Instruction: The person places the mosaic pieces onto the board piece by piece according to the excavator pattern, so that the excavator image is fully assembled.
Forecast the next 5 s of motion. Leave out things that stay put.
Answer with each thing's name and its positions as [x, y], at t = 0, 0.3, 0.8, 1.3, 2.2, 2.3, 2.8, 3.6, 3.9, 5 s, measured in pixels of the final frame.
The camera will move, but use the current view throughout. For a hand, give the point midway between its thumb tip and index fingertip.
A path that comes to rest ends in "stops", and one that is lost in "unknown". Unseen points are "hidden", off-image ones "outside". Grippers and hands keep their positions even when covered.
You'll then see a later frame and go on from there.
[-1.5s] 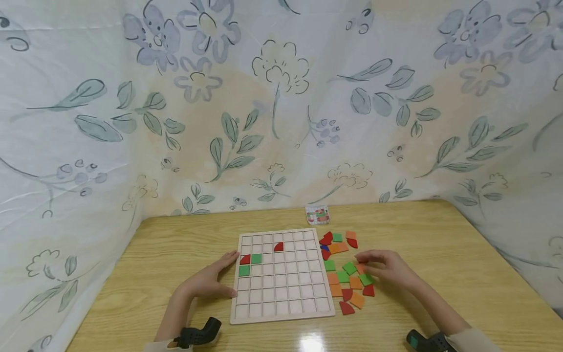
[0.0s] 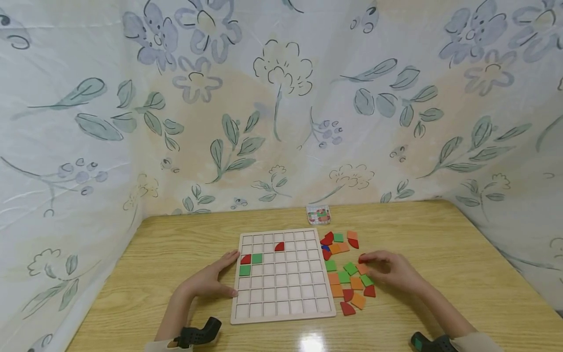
orange square tile: [362, 268] [362, 268] [362, 268] [362, 268] [363, 263] [363, 263] [366, 260] [343, 258] [318, 256] [269, 257]
right hand: [365, 267] [364, 268] [365, 266] [364, 268] [365, 265] [365, 264] [367, 260] [343, 257] [318, 256] [268, 260]

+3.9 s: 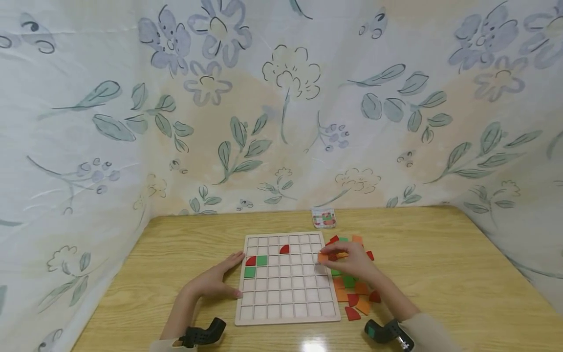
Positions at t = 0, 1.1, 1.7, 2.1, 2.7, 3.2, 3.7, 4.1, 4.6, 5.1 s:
orange square tile: [323, 259] [274, 259] stops
right hand: [323, 260] [273, 262] [271, 264] [273, 263] [304, 255] [337, 253] [335, 259] [333, 262] [341, 262] [338, 259]

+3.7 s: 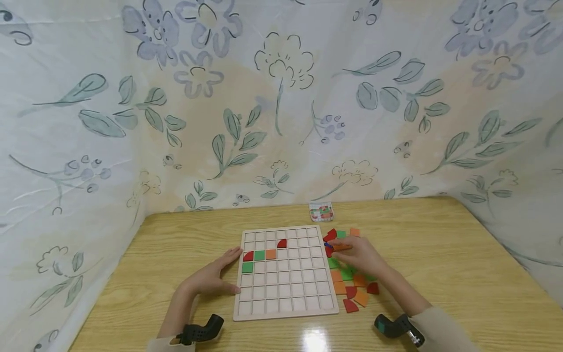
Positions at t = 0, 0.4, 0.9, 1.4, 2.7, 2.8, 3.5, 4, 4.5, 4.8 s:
red quarter-circle tile: [329, 252] [330, 252] [337, 252] [337, 250] [338, 250] [338, 250] [336, 242] [313, 247] [266, 263] [249, 276]
right hand: [332, 252] [331, 256] [339, 255] [335, 252] [338, 253] [338, 252] [337, 244] [315, 249] [268, 265] [250, 277]

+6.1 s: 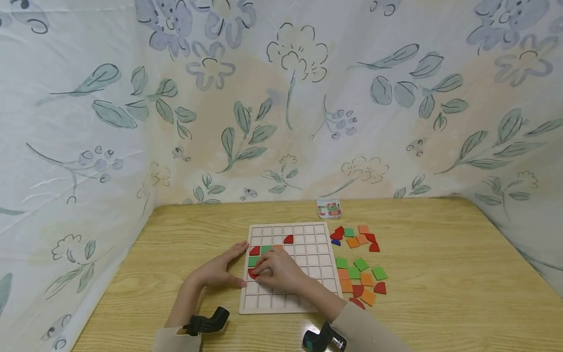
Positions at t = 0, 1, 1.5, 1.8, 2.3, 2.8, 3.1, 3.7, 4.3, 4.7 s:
red quarter-circle tile: [380, 287] [380, 287] [380, 287] [380, 287] [383, 288] [382, 287] [382, 280] [388, 275] [345, 267] [290, 265]
right hand: [254, 279] [334, 258] [371, 269] [378, 288] [385, 291] [386, 289] [386, 281] [391, 269] [346, 264] [292, 264]

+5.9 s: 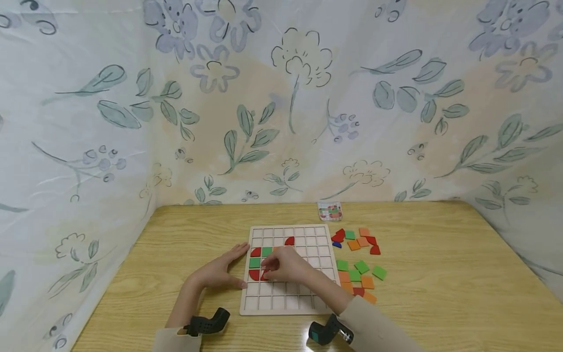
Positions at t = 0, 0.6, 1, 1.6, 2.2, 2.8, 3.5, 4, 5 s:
green square tile: [344, 265] [344, 265] [344, 265] [344, 265] [344, 265] [344, 265] [344, 262] [342, 257] [292, 252]
right hand: [264, 273] [264, 275] [266, 271] [312, 252] [356, 244] [345, 265] [344, 263] [342, 260] [293, 254]

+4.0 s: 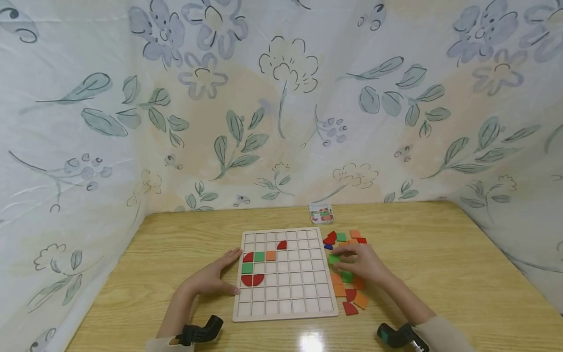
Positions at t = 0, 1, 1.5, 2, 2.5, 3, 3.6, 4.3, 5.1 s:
green square tile: [333, 259] [284, 255] stops
right hand: [334, 262] [284, 257] [281, 259] [281, 259] [282, 258] [282, 259] [310, 251] [348, 267] [350, 278]

